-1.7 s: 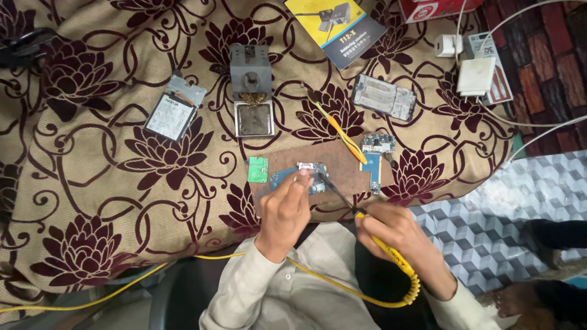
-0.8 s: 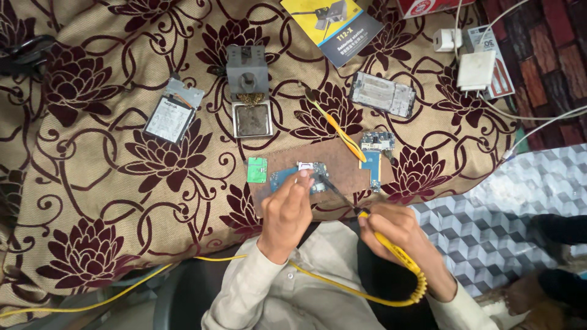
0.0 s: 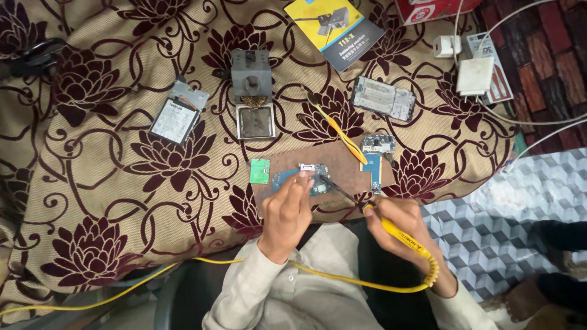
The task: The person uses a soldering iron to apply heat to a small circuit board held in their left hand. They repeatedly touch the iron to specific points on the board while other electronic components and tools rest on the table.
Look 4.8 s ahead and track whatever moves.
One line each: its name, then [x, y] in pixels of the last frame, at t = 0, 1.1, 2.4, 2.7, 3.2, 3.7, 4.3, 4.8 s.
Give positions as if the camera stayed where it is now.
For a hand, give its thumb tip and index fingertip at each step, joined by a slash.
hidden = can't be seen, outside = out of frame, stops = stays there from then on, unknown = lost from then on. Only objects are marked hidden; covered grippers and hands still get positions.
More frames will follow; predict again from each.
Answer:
yellow soldering iron: [385, 223] [393, 226] [396, 207] [394, 196] [390, 184] [391, 183] [388, 185] [400, 177]
right hand: [367, 210]/[385, 219] [381, 218]/[392, 217] [377, 197]/[395, 209] [375, 188]/[389, 195] [371, 179]/[392, 184] [372, 178]/[390, 183] [365, 181]/[383, 180] [381, 171]/[400, 177]

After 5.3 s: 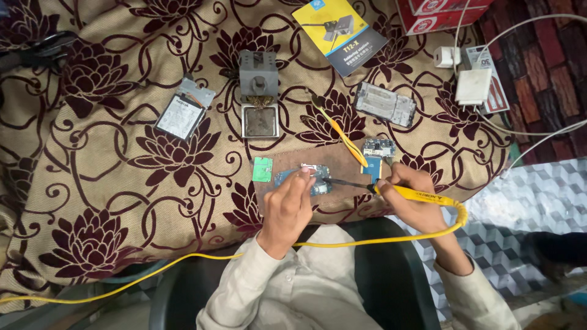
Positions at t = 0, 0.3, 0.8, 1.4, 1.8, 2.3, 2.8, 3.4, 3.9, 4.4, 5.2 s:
yellow soldering iron: [397, 191] [397, 194] [397, 194] [393, 190] [388, 191] [396, 186] [390, 190] [389, 180] [399, 187] [397, 190] [392, 198]
right hand: [380, 184]/[398, 192] [380, 187]/[398, 195] [381, 185]/[400, 195] [375, 183]/[393, 190] [369, 186]/[391, 190] [376, 177]/[393, 185] [369, 186]/[391, 187] [368, 177]/[391, 180] [379, 180]/[398, 185] [377, 184]/[399, 188] [373, 194]/[390, 200]

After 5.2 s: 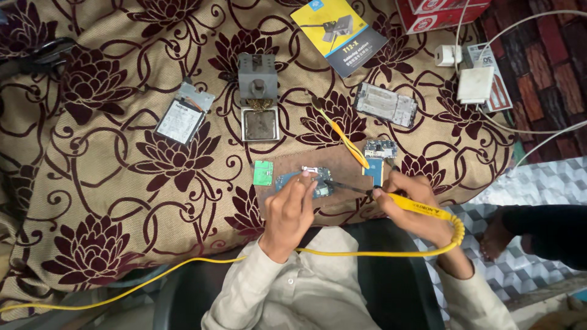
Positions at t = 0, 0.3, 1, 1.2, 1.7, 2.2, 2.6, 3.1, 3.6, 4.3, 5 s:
yellow soldering iron: [394, 199] [393, 207] [394, 195] [388, 196] [388, 219] [387, 226] [385, 227] [390, 229] [389, 216] [390, 215] [393, 223]
right hand: [375, 194]/[392, 200] [374, 201]/[391, 209] [376, 187]/[390, 197] [371, 189]/[390, 197] [370, 211]/[388, 219] [372, 212]/[387, 223] [371, 218]/[384, 227] [377, 219]/[387, 227] [372, 204]/[385, 214] [376, 206]/[385, 211] [376, 213]/[389, 219]

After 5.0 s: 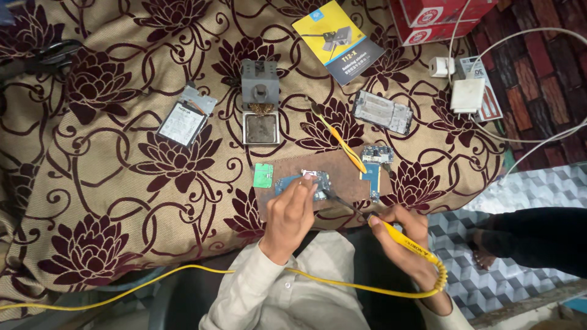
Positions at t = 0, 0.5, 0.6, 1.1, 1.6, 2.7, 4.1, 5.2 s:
yellow soldering iron: [389, 228] [390, 228] [390, 226] [391, 213] [387, 213] [387, 212] [392, 214] [388, 231]
left hand: [312, 187]/[309, 173] [312, 188]/[304, 178] [312, 187]/[307, 176] [312, 189]/[309, 182] [313, 189]/[307, 183] [313, 190]/[301, 188] [307, 194]/[299, 187] [302, 198]/[298, 184]
right hand: [372, 218]/[385, 224] [375, 216]/[386, 224] [375, 214]/[388, 223] [372, 203]/[387, 214] [370, 208]/[388, 214] [368, 207]/[386, 212] [374, 206]/[387, 214] [370, 222]/[383, 228]

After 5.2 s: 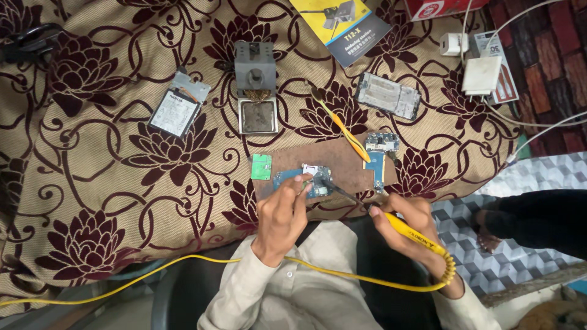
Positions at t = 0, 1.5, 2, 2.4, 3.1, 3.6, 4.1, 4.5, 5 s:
yellow soldering iron: [392, 220] [403, 208] [395, 212] [395, 203] [392, 199] [382, 197] [384, 196] [383, 186] [381, 187]
left hand: [304, 188]/[299, 174] [310, 194]/[312, 177] [309, 191]/[312, 174] [310, 192]/[313, 175] [311, 195]/[315, 176] stops
right hand: [374, 211]/[387, 217] [386, 198]/[402, 206] [377, 202]/[390, 209] [374, 196]/[390, 207] [373, 190]/[391, 199] [361, 192]/[379, 193] [363, 194]/[383, 193] [362, 179]/[381, 183] [360, 181]/[379, 186]

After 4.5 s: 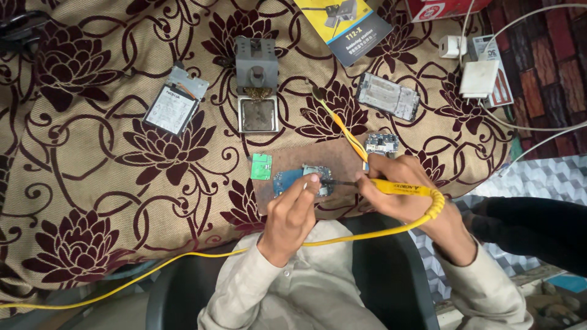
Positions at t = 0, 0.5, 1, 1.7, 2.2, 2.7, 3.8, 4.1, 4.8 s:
yellow soldering iron: [381, 186] [379, 187] [380, 195] [379, 192] [380, 186] [367, 185] [403, 188] [397, 195] [394, 188]
right hand: [360, 179]/[378, 184] [358, 181]/[376, 186] [363, 191]/[384, 192] [361, 183]/[381, 188] [361, 181]/[384, 186] [350, 184]/[369, 184] [379, 182]/[400, 186] [378, 189]/[396, 193] [374, 183]/[391, 187]

